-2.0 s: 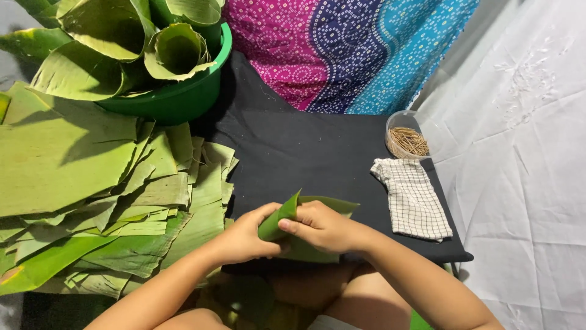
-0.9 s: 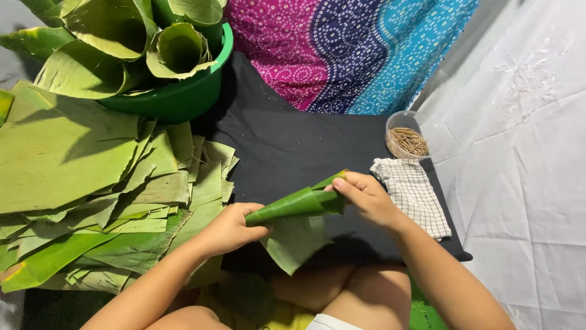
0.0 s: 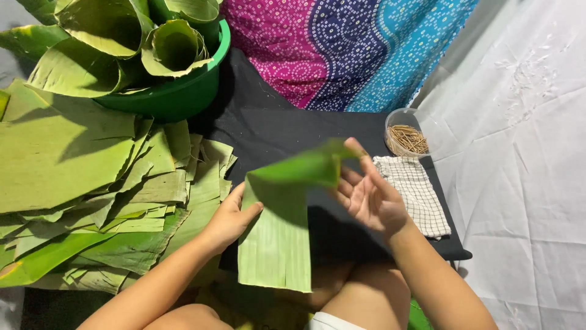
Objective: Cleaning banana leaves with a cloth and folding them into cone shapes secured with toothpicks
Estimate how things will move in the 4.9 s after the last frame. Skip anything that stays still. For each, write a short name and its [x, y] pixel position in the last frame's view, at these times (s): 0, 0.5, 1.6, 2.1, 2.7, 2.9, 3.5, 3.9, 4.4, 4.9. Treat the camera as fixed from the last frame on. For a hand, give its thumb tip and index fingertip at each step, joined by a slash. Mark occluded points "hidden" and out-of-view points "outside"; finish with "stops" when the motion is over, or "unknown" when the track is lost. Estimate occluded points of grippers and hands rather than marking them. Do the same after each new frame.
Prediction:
pale green banana leaf strip: [279, 202] [266, 165] [94, 138] stops
dark green banana leaf strip: hidden hidden hidden hidden [151, 244] [151, 244] [151, 244] [151, 227] [146, 237] [169, 58]
stack of cut banana leaves: [105, 204] [105, 204] [105, 204] [105, 204] [114, 198] [122, 191] [130, 170] [119, 180] [122, 172] [128, 201]
left hand: [258, 206]/[259, 181] [257, 201]/[258, 177] [42, 206]/outside [144, 270]/[155, 209] [144, 241]/[130, 204] [154, 271]/[136, 201] [92, 191]/[94, 190] [94, 176]/[120, 178] [101, 202]/[82, 219] [101, 218]/[104, 219]
right hand: [372, 168]/[352, 139] [295, 246]/[295, 210] [180, 138]/[196, 127] [233, 270]/[169, 233] [196, 162]/[168, 153] [191, 165]/[166, 155] [179, 208]/[173, 203] [193, 229]/[174, 222] [201, 156]/[195, 150] [246, 93]/[242, 79]

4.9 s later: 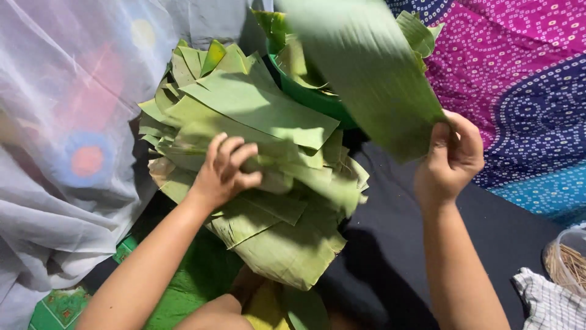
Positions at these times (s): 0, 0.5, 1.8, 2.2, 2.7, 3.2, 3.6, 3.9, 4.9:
dark green banana leaf strip: [366, 69] [252, 135] stops
wide banana leaf piece: hidden hidden [289, 175] [316, 205] [378, 213] [454, 210] [424, 253] [421, 249] [440, 254]
white checkered cloth: [550, 302] [550, 302] [550, 302] [550, 302] [550, 302] [550, 302] [550, 302] [550, 302] [432, 256]
stack of cut banana leaves: [266, 165] [266, 174] [279, 152] [268, 170] [239, 173] stops
left hand: [250, 169]/[257, 173] [260, 167]/[288, 160] [261, 159]/[290, 134] [292, 224]/[306, 181] [322, 198]/[333, 195] [401, 208]/[406, 215] [363, 257]/[365, 253] [373, 249]/[378, 244] [348, 254]/[361, 231]
right hand: [437, 128]/[445, 116] [325, 180]/[308, 176] [321, 177]/[312, 175] [371, 197]/[364, 194] [494, 216]/[480, 218] [552, 267]/[559, 260] [478, 317]/[494, 293] [482, 305]/[482, 293] [366, 247]/[376, 222]

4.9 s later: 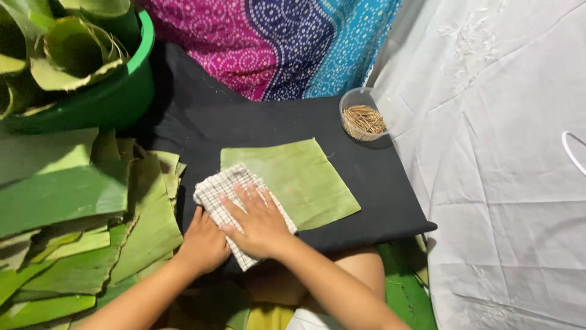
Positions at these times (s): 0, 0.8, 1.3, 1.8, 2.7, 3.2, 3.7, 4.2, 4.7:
wide banana leaf piece: [293, 182] [293, 182] [293, 182] [267, 190] [264, 215] [253, 212] stops
white checkered cloth: [240, 211] [246, 188] [318, 164] [379, 193] [379, 193] [387, 181] [236, 221] [308, 179] [275, 203]
left hand: [231, 238]/[229, 211] [236, 233]/[220, 198] [234, 233]/[218, 199] [227, 234]/[234, 216] [186, 184]/[201, 176] [240, 242]/[222, 197] [233, 244]/[215, 211] [234, 247]/[215, 218] [236, 248]/[216, 213]
right hand: [226, 227]/[225, 197] [242, 186]/[240, 170] [318, 167]/[314, 152] [348, 201]/[332, 191] [347, 159]/[340, 151] [370, 175]/[373, 169] [227, 213]/[226, 191] [300, 167]/[306, 147] [259, 196]/[265, 170]

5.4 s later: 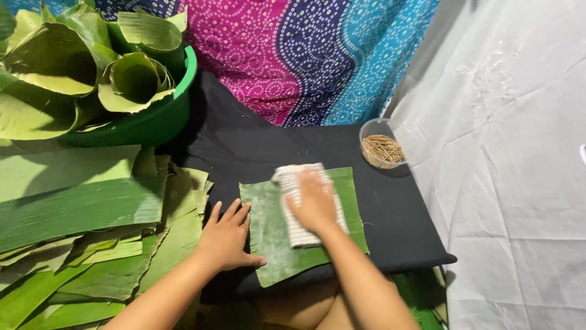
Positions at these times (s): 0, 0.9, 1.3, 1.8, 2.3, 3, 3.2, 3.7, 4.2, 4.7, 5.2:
wide banana leaf piece: [288, 229] [288, 229] [313, 229] [309, 233] [291, 242] [285, 245] [281, 242] [273, 249] [274, 248] [273, 259] [266, 262]
white checkered cloth: [309, 204] [375, 225] [409, 227] stops
left hand: [262, 263]/[245, 215] [261, 259]/[243, 212] [262, 279]/[275, 248] [222, 203]/[231, 194] [245, 241]/[245, 232] [246, 238]/[248, 236] [245, 236]/[246, 237] [268, 242]/[262, 256] [266, 236]/[259, 249] [274, 262]/[278, 216] [254, 259]/[277, 215]
right hand: [289, 197]/[302, 173] [365, 213]/[363, 193] [373, 230]/[370, 200] [370, 203]/[369, 200] [329, 193]/[328, 186] [326, 224]/[325, 221] [320, 225]/[318, 218] [293, 257]/[297, 245] [293, 236]/[299, 239] [293, 247]/[292, 244] [289, 257]/[293, 255]

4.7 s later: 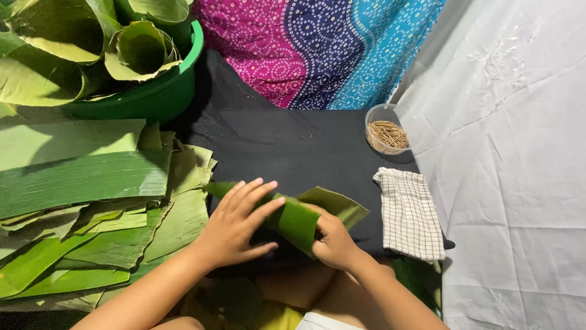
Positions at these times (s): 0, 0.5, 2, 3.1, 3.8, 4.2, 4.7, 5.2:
wide banana leaf piece: [295, 220] [285, 223] [294, 224] [303, 223] [300, 194] [304, 214] [300, 216] [294, 186]
left hand: [277, 243]/[284, 198] [255, 241]/[282, 198] [263, 232]/[278, 196] [266, 241]/[273, 212] [264, 233]/[265, 199] [276, 261]/[288, 232] [282, 265]/[294, 241] [280, 231]/[284, 219]
right hand: [297, 229]/[295, 227] [293, 239]/[296, 238] [292, 237]/[287, 236] [326, 234]/[320, 237] [339, 175]/[324, 187] [340, 201]/[326, 201] [345, 207]/[327, 204] [349, 179]/[348, 144]

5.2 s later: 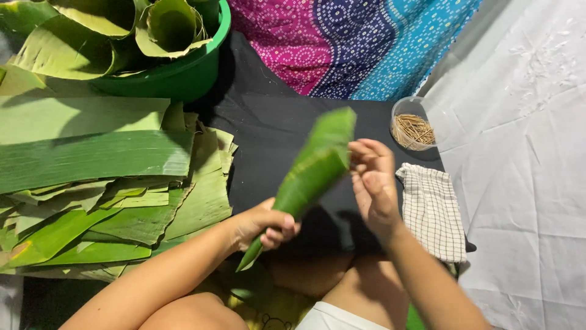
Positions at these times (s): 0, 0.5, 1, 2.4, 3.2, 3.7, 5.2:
wide banana leaf piece: [307, 179] [274, 152] [275, 145] [361, 87] [363, 92] [370, 90] [261, 125]
wooden toothpick: hidden hidden hidden hidden hidden [404, 122] [297, 186]
left hand: [291, 222]/[295, 212] [289, 197]/[287, 202] [293, 214]/[295, 201] [370, 136]/[362, 127] [371, 140]/[365, 130] [373, 139]/[367, 128] [279, 195]/[283, 176]
right hand: [365, 174]/[366, 138] [275, 235]/[260, 243] [299, 218]/[295, 230] [382, 145]/[384, 144] [403, 129]/[402, 133] [401, 129]/[400, 125] [308, 192]/[317, 190]

